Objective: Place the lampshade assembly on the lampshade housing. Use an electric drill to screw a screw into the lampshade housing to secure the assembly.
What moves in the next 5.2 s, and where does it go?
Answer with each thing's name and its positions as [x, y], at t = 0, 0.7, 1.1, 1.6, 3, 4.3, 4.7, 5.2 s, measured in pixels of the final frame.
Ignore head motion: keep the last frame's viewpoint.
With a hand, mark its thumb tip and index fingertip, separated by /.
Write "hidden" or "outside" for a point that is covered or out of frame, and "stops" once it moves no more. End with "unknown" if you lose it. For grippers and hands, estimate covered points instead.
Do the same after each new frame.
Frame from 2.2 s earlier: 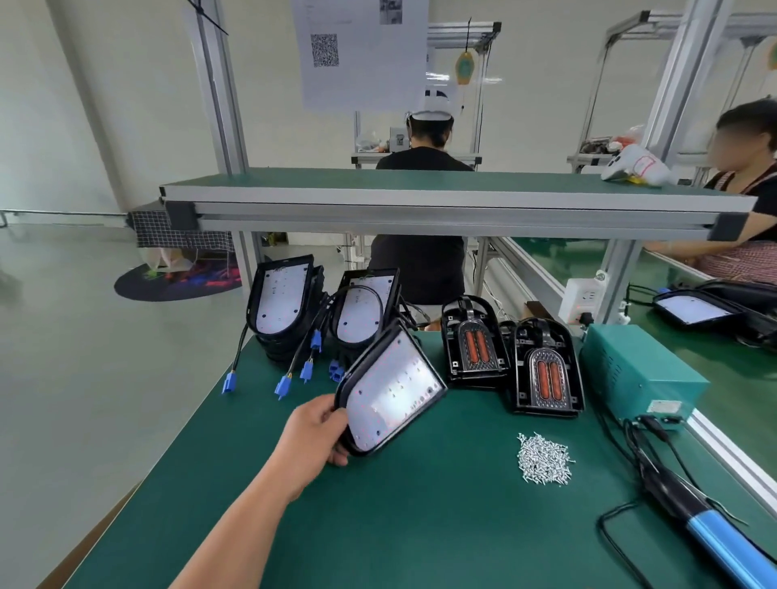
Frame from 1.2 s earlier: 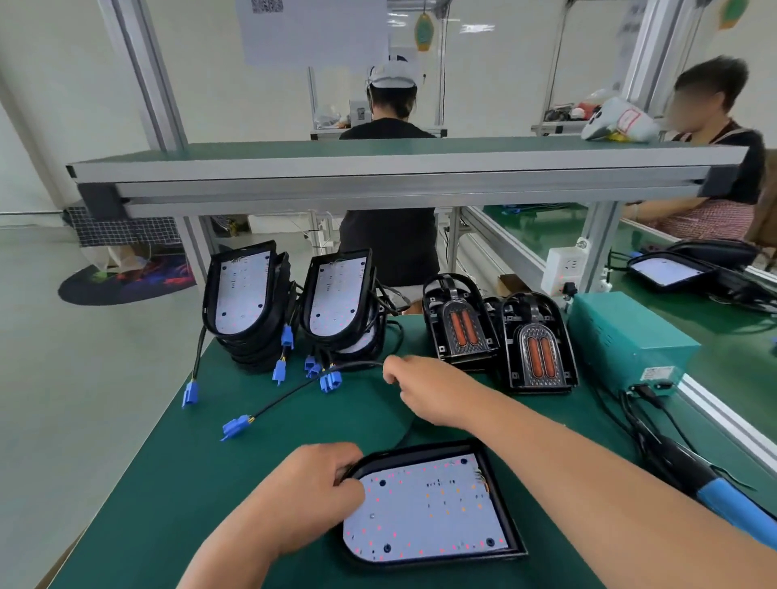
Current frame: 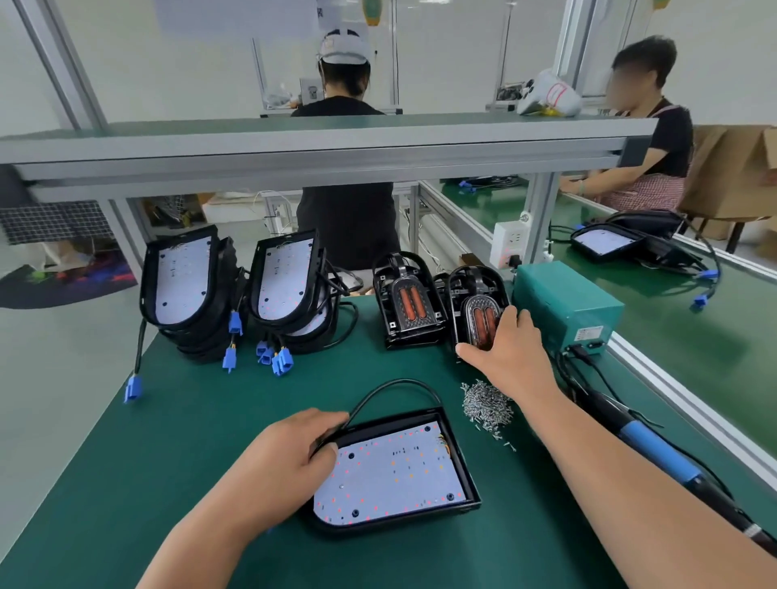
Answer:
black lampshade housing with white LED board and cable: [391, 472] [390, 477] [386, 495] [389, 501] [421, 478] stops
black lampshade assembly with two orange strips: [480, 311] [465, 322] [396, 441] [397, 463] [405, 481] [443, 494] stops
blue and black electric screwdriver: [657, 452] [657, 452] [657, 452] [657, 452] [657, 452] [660, 443] [665, 398] [556, 332]
handful of small silver screws: hidden hidden hidden hidden [489, 395] [407, 366] [359, 385] [352, 392]
left hand: [330, 444]/[352, 415] [336, 443]/[359, 430] [312, 405]/[345, 418] [345, 433]/[365, 423] [506, 420]/[495, 382] [418, 359]/[422, 358] [368, 379]/[375, 373] [360, 386]/[365, 380]
right hand: [456, 345]/[511, 309] [468, 376]/[486, 309] [468, 496]/[409, 406] [459, 499]/[397, 432] [450, 495]/[435, 468] [635, 446]/[665, 447] [653, 379]/[622, 381] [553, 295]/[544, 307]

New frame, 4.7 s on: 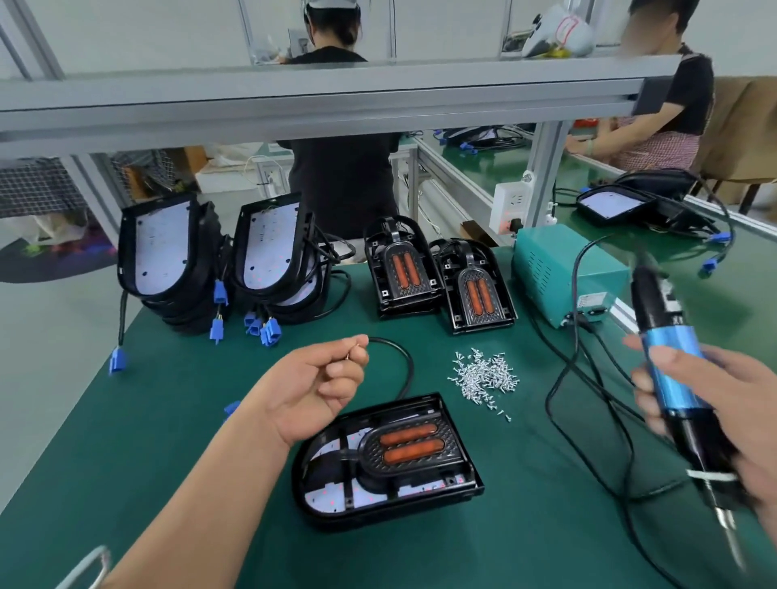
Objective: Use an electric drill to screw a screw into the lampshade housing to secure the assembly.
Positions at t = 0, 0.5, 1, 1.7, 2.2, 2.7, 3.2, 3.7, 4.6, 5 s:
blue and black electric screwdriver: [675, 368] [556, 297] [517, 308] [518, 310] [508, 311] [503, 308] [501, 306] [503, 311] stops
handful of small silver screws: [348, 356] [341, 363] [372, 383] [376, 397] [371, 404] [371, 404] [367, 404] [366, 405] stops
left hand: [358, 350]/[365, 344] [350, 357]/[355, 351] [391, 370]/[393, 372] [399, 387]/[407, 378] [402, 386]/[407, 380] [401, 388]/[409, 379] [401, 390]/[411, 377] [400, 384]/[400, 375] stops
right hand: [664, 348]/[627, 349] [557, 258]/[547, 271] [536, 268]/[513, 283] [533, 271]/[516, 279] [523, 274]/[503, 279] [512, 270]/[501, 275] [515, 266]/[497, 274] [510, 272]/[500, 275] [512, 275]/[502, 270] [515, 274]/[503, 280]

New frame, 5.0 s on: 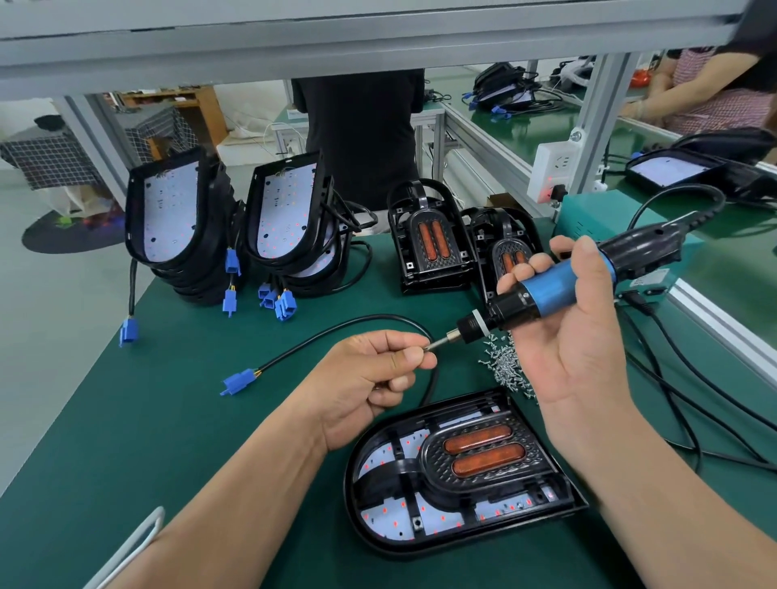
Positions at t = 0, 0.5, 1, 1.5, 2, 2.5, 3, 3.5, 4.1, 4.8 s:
blue and black electric screwdriver: [556, 288] [557, 290] [560, 293] [606, 282] [597, 280] [584, 286] [575, 286] [571, 285] [569, 293] [563, 287]
handful of small silver screws: [382, 385] [383, 386] [384, 388] hidden hidden hidden hidden hidden [396, 382] [392, 365]
left hand: [422, 362]/[426, 351] [418, 366]/[429, 353] [421, 365]/[432, 360] [453, 398]/[444, 404] [453, 410]/[442, 417] [454, 409]/[439, 416] [453, 410]/[438, 417] [451, 409]/[439, 417] [409, 365]/[429, 367] [412, 344]/[414, 348]
right hand: [570, 242]/[553, 250] [564, 244]/[552, 253] [571, 247]/[551, 256] [615, 231]/[586, 243] [596, 230]/[573, 238] [579, 234]/[557, 241] [559, 242]/[544, 242] [544, 254]/[537, 250] [576, 242]/[556, 248] [571, 244]/[551, 250]

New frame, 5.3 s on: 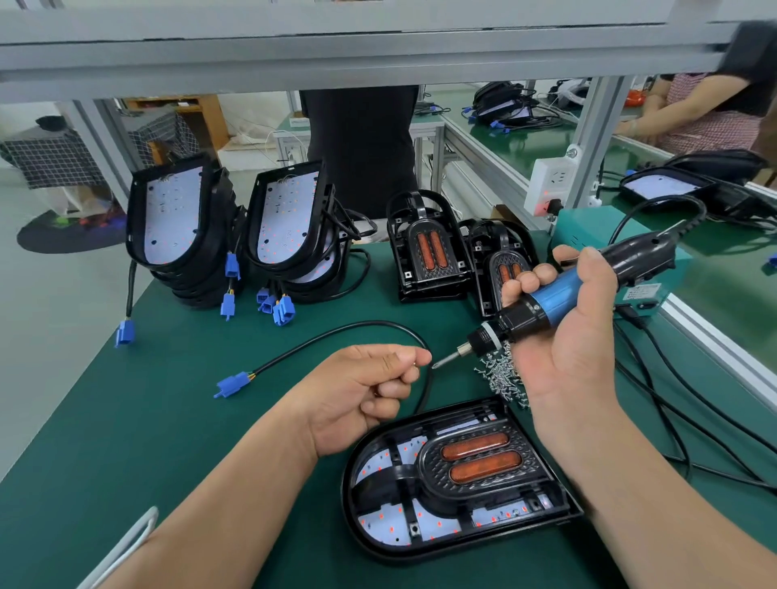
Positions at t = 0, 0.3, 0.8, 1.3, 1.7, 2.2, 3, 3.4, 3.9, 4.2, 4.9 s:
blue and black electric screwdriver: [561, 296] [558, 294] [554, 296] [543, 294] [539, 299] [519, 301] [470, 317] [460, 321] [466, 322] [504, 299] [535, 293]
handful of small silver screws: [382, 385] [376, 394] [377, 398] [374, 396] [370, 393] hidden hidden hidden hidden [351, 398] [362, 398]
left hand: [415, 361]/[430, 365] [418, 379]/[434, 367] [422, 384]/[438, 371] [419, 384]/[430, 370] [413, 378]/[427, 369] [384, 435]/[369, 445] [377, 432]/[377, 438] [380, 434]/[378, 439] [380, 434]/[379, 440] [368, 389]/[392, 392] [401, 376]/[419, 375]
right hand: [572, 250]/[554, 257] [572, 250]/[555, 255] [566, 252]/[550, 256] [552, 248]/[537, 260] [550, 254]/[533, 268] [511, 259]/[506, 263] [446, 297]/[439, 273] [423, 312]/[427, 289] [445, 305]/[424, 268] [500, 260]/[485, 244] [540, 253]/[535, 254]

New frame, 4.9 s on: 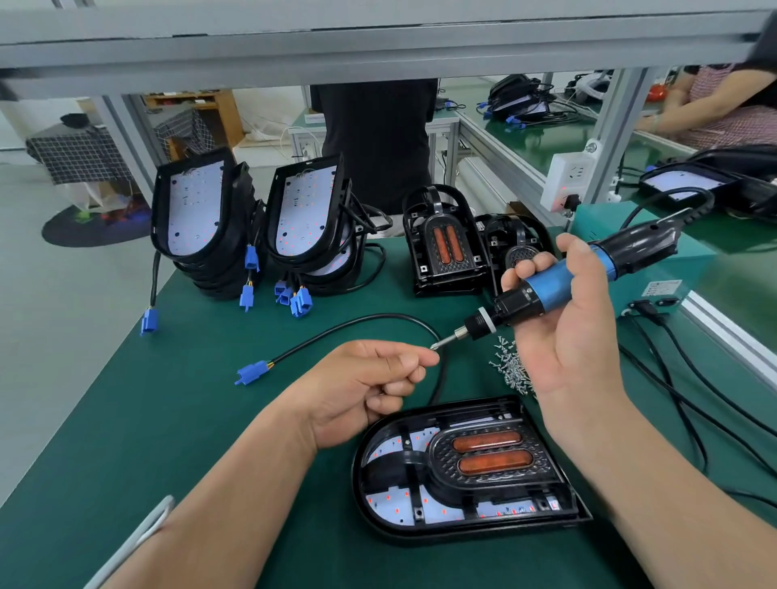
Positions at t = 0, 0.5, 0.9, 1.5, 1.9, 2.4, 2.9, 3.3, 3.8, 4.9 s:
black lampshade housing with white LED board and cable: [465, 472] [465, 472] [465, 472] [465, 472] [465, 472] [467, 479] [466, 484] [466, 486] [465, 490] [463, 481]
blue and black electric screwdriver: [554, 287] [547, 290] [542, 292] [543, 298] [554, 291] [509, 313] [498, 329] [488, 343] [481, 359] [553, 294]
handful of small silver screws: [379, 387] [379, 385] [380, 387] [380, 383] [376, 380] hidden hidden hidden hidden [390, 375]
left hand: [417, 367]/[435, 367] [418, 373]/[430, 361] [419, 375]/[430, 365] [416, 365]/[426, 360] [404, 367]/[402, 378] [424, 414]/[416, 420] [423, 417]/[422, 423] [426, 418]/[419, 430] [416, 425]/[392, 426] [411, 347]/[420, 368]
right hand: [560, 246]/[554, 247] [549, 254]/[541, 260] [541, 254]/[539, 259] [554, 260]/[539, 271] [546, 250]/[537, 259] [483, 288]/[469, 273] [470, 312]/[445, 289] [460, 326]/[430, 298] [455, 355]/[430, 329] [548, 257]/[547, 263]

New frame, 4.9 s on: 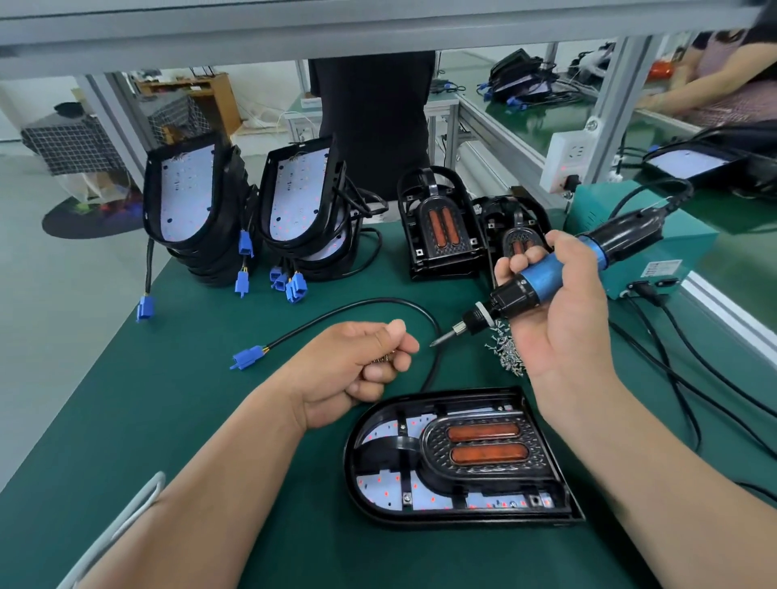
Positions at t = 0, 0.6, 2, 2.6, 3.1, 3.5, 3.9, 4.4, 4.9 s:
black lampshade housing with white LED board and cable: [456, 461] [456, 461] [456, 461] [456, 461] [456, 461] [452, 460] [451, 447] [446, 434] [449, 436]
black lampshade assembly with two orange strips: [464, 447] [464, 447] [464, 447] [464, 447] [464, 447] [462, 446] [458, 432] [452, 419] [455, 423]
blue and black electric screwdriver: [549, 274] [547, 274] [539, 276] [533, 279] [565, 278] [642, 297] [660, 311] [680, 306] [680, 310]
handful of small silver screws: [384, 358] [366, 366] [369, 379] [369, 377] [371, 378] hidden hidden hidden hidden
left hand: [404, 330]/[414, 351] [406, 349]/[410, 345] [413, 368]/[420, 357] [413, 367]/[418, 354] [416, 355]/[422, 365] [452, 386]/[444, 390] [452, 386]/[439, 390] [437, 378]/[430, 385] [443, 378]/[433, 384]
right hand: [544, 237]/[543, 243] [545, 235]/[541, 237] [536, 237]/[532, 239] [535, 234]/[528, 246] [575, 235]/[555, 253] [648, 253]/[621, 269] [662, 265]/[621, 271] [676, 263]/[637, 261] [669, 272]/[629, 261]

